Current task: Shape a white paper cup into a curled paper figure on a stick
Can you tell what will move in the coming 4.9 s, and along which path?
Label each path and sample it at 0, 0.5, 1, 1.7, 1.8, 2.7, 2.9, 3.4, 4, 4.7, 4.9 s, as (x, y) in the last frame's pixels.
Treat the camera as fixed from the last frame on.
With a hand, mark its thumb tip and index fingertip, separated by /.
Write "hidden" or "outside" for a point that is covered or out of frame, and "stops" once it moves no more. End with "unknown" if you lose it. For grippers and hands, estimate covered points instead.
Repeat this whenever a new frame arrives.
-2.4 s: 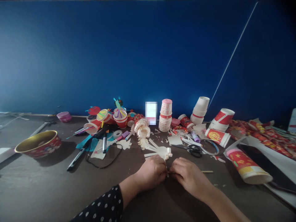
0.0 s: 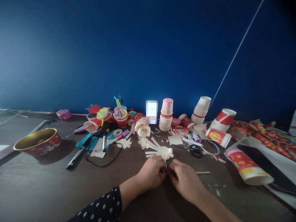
right hand: (173, 173)/(170, 175) (175, 174)/(174, 182) (174, 175)/(170, 181) stops

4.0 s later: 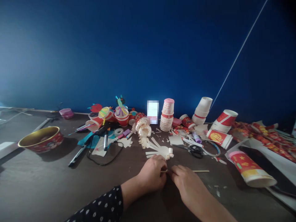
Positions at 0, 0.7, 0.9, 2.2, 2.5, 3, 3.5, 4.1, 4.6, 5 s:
thin wooden stick: (197, 171) (197, 171) (197, 171) (197, 170) (197, 170) (196, 169) (195, 167) (194, 166) (192, 165) (192, 164)
left hand: (162, 174)/(167, 173) (164, 172)/(165, 175) (165, 171)/(164, 176) (163, 172)/(165, 171) (162, 173)/(165, 171) (163, 169)/(164, 171) (163, 171)/(165, 169) (164, 166)/(164, 171) (161, 169)/(165, 166) (162, 168)/(163, 168)
right hand: (175, 175)/(168, 178) (176, 176)/(169, 179) (176, 177)/(169, 180) (177, 174)/(169, 176) (176, 174)/(168, 177) (177, 173)/(169, 176) (175, 172)/(168, 173) (177, 175)/(165, 169) stops

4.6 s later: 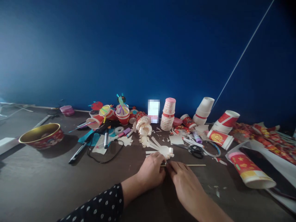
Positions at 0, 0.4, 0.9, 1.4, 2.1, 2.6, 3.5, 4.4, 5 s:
left hand: (161, 168)/(165, 165) (162, 167)/(163, 167) (159, 161)/(161, 165) (164, 164)/(165, 166) (158, 164)/(162, 165) (153, 163)/(159, 161) (165, 163)/(163, 167) (163, 168)/(167, 160) (162, 163)/(157, 165)
right hand: (175, 173)/(166, 167) (173, 171)/(166, 167) (174, 171)/(167, 167) (171, 169)/(166, 167) (174, 170)/(166, 165) (174, 169)/(166, 165) (175, 169)/(165, 166) (182, 171)/(174, 163) (182, 170)/(173, 163)

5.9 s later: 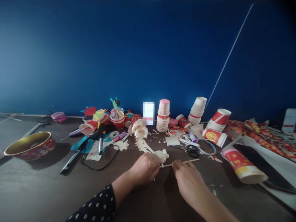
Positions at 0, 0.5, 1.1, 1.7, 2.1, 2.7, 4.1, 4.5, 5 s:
thin wooden stick: (185, 162) (186, 161) (188, 159) (187, 159) (187, 158) (194, 158) (191, 159) stops
left hand: (158, 166)/(160, 167) (158, 168)/(164, 163) (161, 167)/(159, 169) (160, 167)/(160, 165) (161, 165)/(160, 167) (161, 163)/(160, 166) (159, 163)/(160, 165) (159, 163)/(160, 166) (161, 168)/(163, 165)
right hand: (179, 171)/(172, 165) (178, 169)/(170, 163) (179, 168)/(170, 160) (174, 168)/(166, 165) (173, 168)/(166, 165) (172, 159)/(171, 165) (166, 161)/(163, 167) (166, 161)/(164, 166) (166, 163)/(161, 164)

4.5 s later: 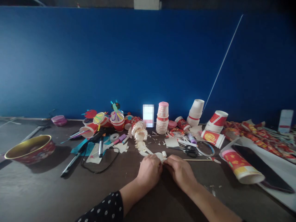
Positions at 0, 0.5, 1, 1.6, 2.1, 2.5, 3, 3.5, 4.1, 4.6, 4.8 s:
thin wooden stick: (191, 160) (190, 160) (184, 159) (205, 165) (200, 169) (199, 171) (198, 169) (199, 170) (194, 169) (192, 167) (191, 166)
left hand: (159, 165)/(159, 168) (161, 170)/(162, 167) (159, 178)/(163, 163) (158, 177)/(162, 168) (157, 172)/(160, 175) (160, 174)/(161, 175) (159, 175)/(161, 180) (160, 175)/(162, 179) (159, 172)/(161, 177) stops
right hand: (166, 163)/(164, 168) (166, 165)/(160, 166) (179, 157)/(176, 155) (179, 163)/(178, 168) (174, 166)/(173, 173) (172, 169)/(171, 174) (173, 171)/(171, 177) (172, 171)/(170, 176) (167, 174)/(166, 178) (166, 172)/(166, 178) (165, 174)/(166, 180)

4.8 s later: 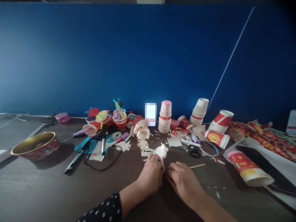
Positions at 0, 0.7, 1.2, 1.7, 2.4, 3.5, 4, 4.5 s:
left hand: (161, 169)/(163, 175) (161, 172)/(163, 173) (160, 167)/(163, 168) (164, 171)/(162, 176) (162, 171)/(162, 175) (163, 171)/(163, 176) (157, 173)/(161, 171) (159, 170)/(160, 172)

